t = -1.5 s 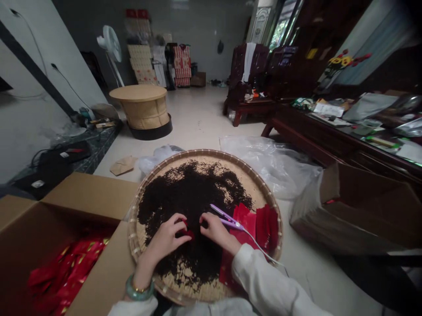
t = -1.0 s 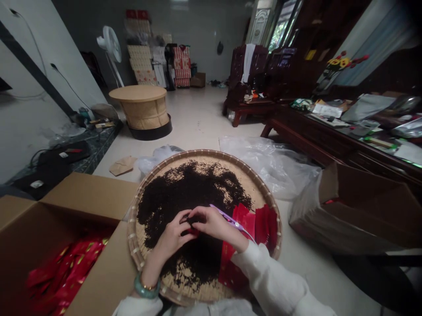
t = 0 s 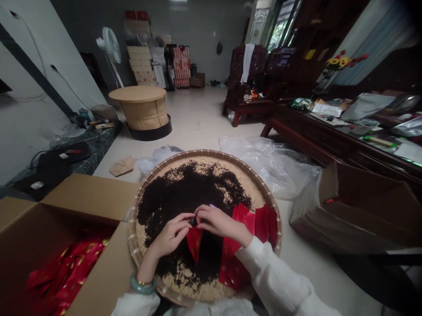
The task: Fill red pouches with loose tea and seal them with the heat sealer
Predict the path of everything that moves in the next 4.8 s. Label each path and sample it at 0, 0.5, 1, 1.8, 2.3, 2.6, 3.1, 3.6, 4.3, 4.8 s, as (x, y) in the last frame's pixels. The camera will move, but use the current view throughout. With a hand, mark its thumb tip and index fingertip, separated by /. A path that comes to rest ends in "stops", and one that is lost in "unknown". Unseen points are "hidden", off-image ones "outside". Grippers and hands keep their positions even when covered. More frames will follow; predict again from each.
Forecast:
red pouch with gold label: (194, 241) (198, 232) (200, 236) (196, 229) (201, 238) (201, 239) (201, 239) (200, 239) (200, 242) (199, 246)
purple heat sealer: (214, 207) (214, 207) (214, 207) (219, 215) (208, 217) (208, 218) (208, 216) (209, 218) (209, 219) (208, 222)
left hand: (189, 228)/(194, 234) (200, 221)/(202, 225) (210, 232)/(207, 225) (208, 227)/(201, 221) (210, 234)/(205, 228) (210, 235)/(205, 228) (195, 216)/(206, 225) (195, 216)/(206, 225) (198, 215)/(202, 212) (199, 217)/(203, 219)
right hand: (197, 226)/(197, 227) (199, 215)/(198, 211) (199, 215)/(200, 218) (218, 222)/(217, 209) (202, 223)/(200, 214) (201, 223)/(201, 218) (202, 221)/(202, 219) (204, 224)/(202, 217) (203, 224)/(202, 221) (200, 223)/(202, 222)

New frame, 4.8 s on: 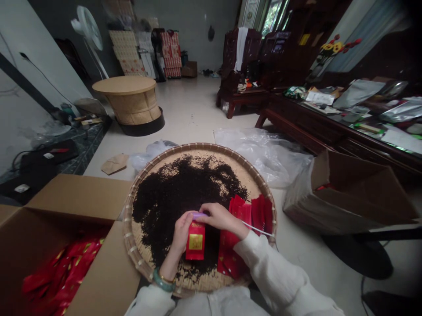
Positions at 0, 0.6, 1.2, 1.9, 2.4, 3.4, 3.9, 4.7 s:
red pouch with gold label: (195, 241) (196, 242) (196, 241) (197, 233) (196, 230) (190, 226) (67, 240) hidden
purple heat sealer: (204, 217) (204, 218) (204, 217) (205, 212) (215, 215) (219, 216) stops
left hand: (194, 213)/(198, 214) (195, 214)/(199, 214) (195, 214)/(199, 215) (197, 208)/(205, 212) (190, 207)/(204, 215) (186, 209)/(198, 214) (57, 242)/(100, 202) (196, 211)/(199, 206)
right hand: (195, 219)/(198, 216) (196, 219)/(200, 218) (196, 219)/(200, 218) (199, 211)/(203, 213) (206, 200)/(205, 201) (222, 202)/(221, 203) (239, 206)/(238, 209) (243, 209)/(237, 210)

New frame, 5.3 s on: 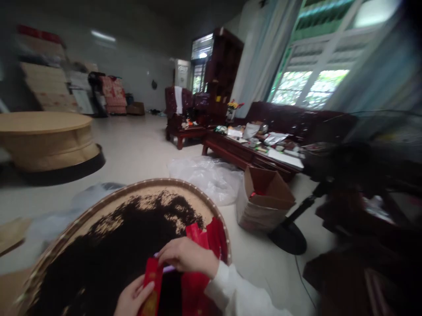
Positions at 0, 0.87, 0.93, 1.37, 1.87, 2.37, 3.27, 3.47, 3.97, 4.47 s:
red pouch with gold label: (151, 288) (151, 292) (151, 297) (148, 314) (141, 298) (141, 306) (138, 310) (136, 314) (116, 309) (116, 309)
purple heat sealer: (166, 267) (166, 267) (166, 267) (166, 267) (166, 267) (166, 267) (166, 267) (166, 267) (167, 264) (179, 241)
right hand: (164, 262)/(156, 268) (150, 275)/(154, 274) (151, 277)/(156, 278) (151, 284)/(159, 289) (148, 304)/(153, 304) (142, 311)/(161, 309) (147, 291)/(151, 313) (139, 302)/(153, 310) (174, 271)/(166, 248) outside/(140, 267)

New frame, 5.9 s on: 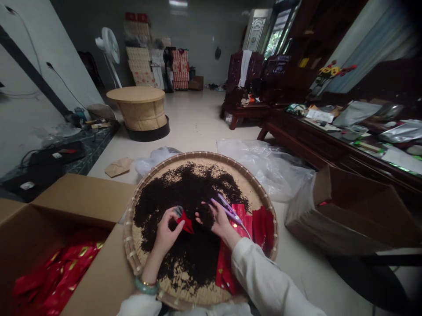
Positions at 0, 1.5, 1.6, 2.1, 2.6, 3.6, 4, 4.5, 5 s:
red pouch with gold label: (184, 220) (194, 222) (195, 224) (198, 227) (196, 223) (197, 219) (194, 223) (193, 228) (192, 228)
handful of dark tea leaves: (206, 216) (197, 215) hidden hidden hidden hidden hidden hidden hidden
left hand: (183, 220)/(177, 221) (199, 226)/(196, 224) (198, 226)/(196, 225) (195, 227)/(196, 225) (194, 217)/(201, 218) (193, 220)/(195, 207) (189, 225)/(195, 221) (189, 223)/(194, 222) (185, 225)/(192, 226)
right hand: (211, 201)/(203, 205) (198, 215)/(190, 214) (197, 221)/(191, 223) (198, 229)/(195, 228) (198, 212)/(201, 216) (197, 222)/(201, 225) (198, 225)/(193, 226) (206, 241)/(200, 229) (213, 224)/(207, 220)

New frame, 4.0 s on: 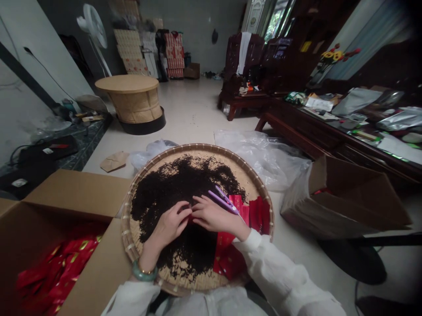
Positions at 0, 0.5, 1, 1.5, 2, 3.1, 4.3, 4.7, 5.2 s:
red pouch with gold label: (191, 216) (190, 220) (189, 221) (191, 223) (191, 223) (194, 231) (196, 231) (195, 229) (191, 223)
left hand: (186, 217)/(192, 214) (186, 216)/(191, 215) (182, 218)/(189, 218) (185, 220)/(193, 222) (184, 220)/(191, 223) (189, 227)/(192, 223) (191, 217)/(204, 231) (189, 218)/(202, 229) (182, 217)/(197, 224)
right hand: (195, 218)/(190, 219) (204, 232)/(197, 221) (210, 216)/(205, 212) (196, 211)/(190, 206) (202, 204)/(199, 200) (197, 229)/(203, 229) (200, 231)/(201, 227) (203, 222)/(205, 218) (202, 212)/(200, 202)

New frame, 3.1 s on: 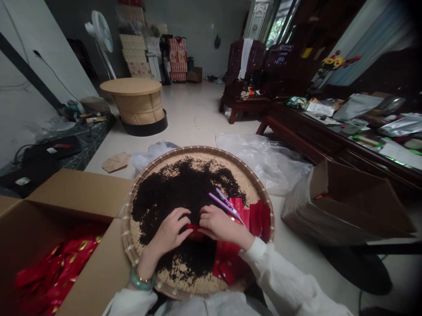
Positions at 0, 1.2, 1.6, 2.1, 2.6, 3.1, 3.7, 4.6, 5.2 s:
red pouch with gold label: (194, 233) (196, 233) (195, 231) (191, 225) (188, 231) (193, 229) (194, 230) (201, 237) (203, 235)
left hand: (190, 228)/(192, 224) (191, 219)/(204, 233) (190, 219)/(202, 231) (182, 219)/(198, 226) (181, 229)/(194, 224) (186, 227)/(199, 226) (195, 217)/(195, 215) (192, 219)/(191, 215) (197, 219)/(195, 221)
right hand: (198, 231)/(203, 231) (201, 233)/(202, 229) (203, 224)/(205, 220) (203, 213)/(201, 204) (195, 238)/(190, 222) (192, 227)/(196, 222) (198, 216)/(198, 213) (199, 217)/(204, 219) (196, 221)/(198, 214)

